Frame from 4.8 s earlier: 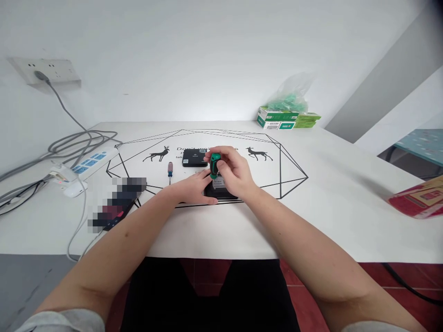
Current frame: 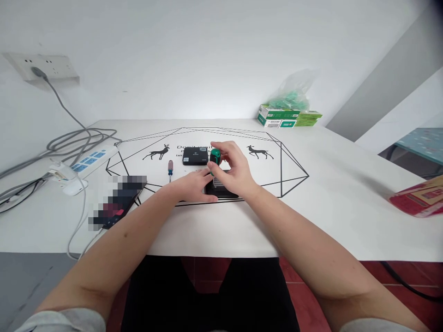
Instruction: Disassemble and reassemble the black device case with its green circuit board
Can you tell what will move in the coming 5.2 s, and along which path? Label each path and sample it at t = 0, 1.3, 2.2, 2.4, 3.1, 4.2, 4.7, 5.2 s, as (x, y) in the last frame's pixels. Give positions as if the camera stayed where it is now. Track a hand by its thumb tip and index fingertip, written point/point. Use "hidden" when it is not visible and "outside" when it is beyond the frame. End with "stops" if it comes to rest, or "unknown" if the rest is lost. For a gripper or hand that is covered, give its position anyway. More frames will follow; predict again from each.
right hand: (210, 163)/(208, 147) (212, 162)/(213, 151) (209, 163)/(208, 150) (211, 162)/(210, 145) (214, 160)/(218, 143) (212, 163)/(206, 150) (214, 160)/(215, 145) (215, 160)/(216, 146)

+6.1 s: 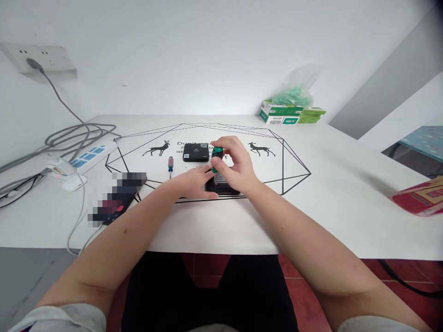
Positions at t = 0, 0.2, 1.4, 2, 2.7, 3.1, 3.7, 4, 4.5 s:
green and black screwdriver: (217, 158) (219, 157) (223, 153) (234, 144) (246, 156) (245, 163) stops
small red and blue screwdriver: (170, 166) (170, 166) (170, 166) (170, 166) (181, 156) (187, 150) (194, 152) (199, 152) (190, 153)
left hand: (218, 197)/(220, 174) (218, 198)/(222, 174) (216, 197)/(222, 171) (201, 168)/(201, 173) (175, 160)/(172, 162) (184, 137)/(181, 141) (195, 143)/(187, 144) (202, 149)/(194, 138) (197, 152)/(186, 143)
right hand: (213, 159)/(210, 147) (214, 159)/(211, 144) (220, 153)/(223, 138) (230, 140)/(238, 128) (242, 158)/(241, 154) (220, 186)/(213, 166) (220, 197)/(209, 170) stops

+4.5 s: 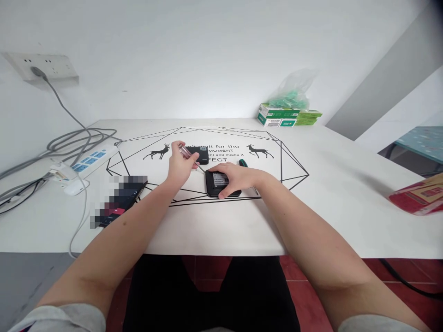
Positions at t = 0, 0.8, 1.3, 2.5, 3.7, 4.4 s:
small red and blue screwdriver: (190, 156) (194, 166) hidden (173, 166) stops
black case cover with label and metal plate: (222, 183) (219, 183) (215, 183) (218, 175) (220, 207) (218, 206)
black case shell: (222, 193) (217, 191) (212, 189) (212, 176) (216, 179) (217, 182)
left hand: (197, 155)/(186, 146) (200, 165)/(194, 156) (185, 165)/(181, 164) (216, 193)/(216, 157) (209, 187)/(207, 169) (210, 187)/(206, 174)
right hand: (220, 199)/(208, 172) (226, 199)/(204, 175) (212, 202)/(198, 175) (212, 188)/(219, 166) (236, 208)/(235, 196) (209, 178)/(208, 180)

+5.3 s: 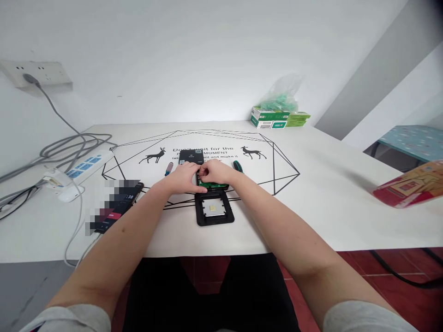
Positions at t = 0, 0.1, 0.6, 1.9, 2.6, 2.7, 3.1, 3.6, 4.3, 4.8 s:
green and black screwdriver: (238, 168) (238, 168) hidden hidden hidden hidden (251, 168) (213, 166) (207, 172) (207, 171)
black case shell: (212, 184) (212, 185) (212, 181) (202, 176) stops
green circuit board: (211, 182) (211, 182) (212, 172) (229, 171) (234, 175) (234, 175) (230, 173) stops
left hand: (207, 191)/(201, 177) (207, 191)/(202, 175) (196, 172)/(207, 171) (198, 190)/(187, 182) (193, 174)/(194, 158) (182, 165)/(188, 154) (193, 177)/(194, 172) (213, 216)/(206, 205) (205, 219)/(210, 181) (205, 218)/(211, 181)
right hand: (206, 181)/(204, 181) (205, 181)/(204, 179) (206, 161)/(214, 166) (234, 159)/(229, 160) (236, 163)/(238, 162) (239, 163)/(240, 160) (246, 166)/(247, 157) (210, 166)/(205, 151) (204, 174)/(198, 160) (201, 173)/(199, 159)

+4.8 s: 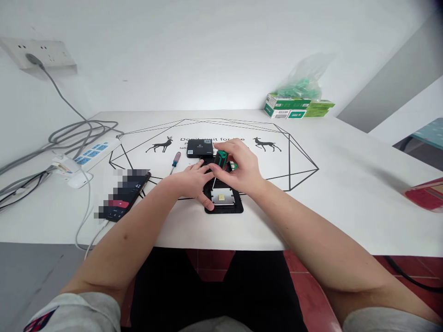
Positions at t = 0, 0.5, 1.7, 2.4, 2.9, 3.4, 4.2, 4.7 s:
right hand: (211, 164)/(211, 149) (209, 165)/(211, 149) (208, 164)/(208, 148) (208, 162)/(210, 146) (214, 163)/(202, 148) (216, 160)/(211, 152) (215, 157)/(210, 149) (215, 156)/(213, 148)

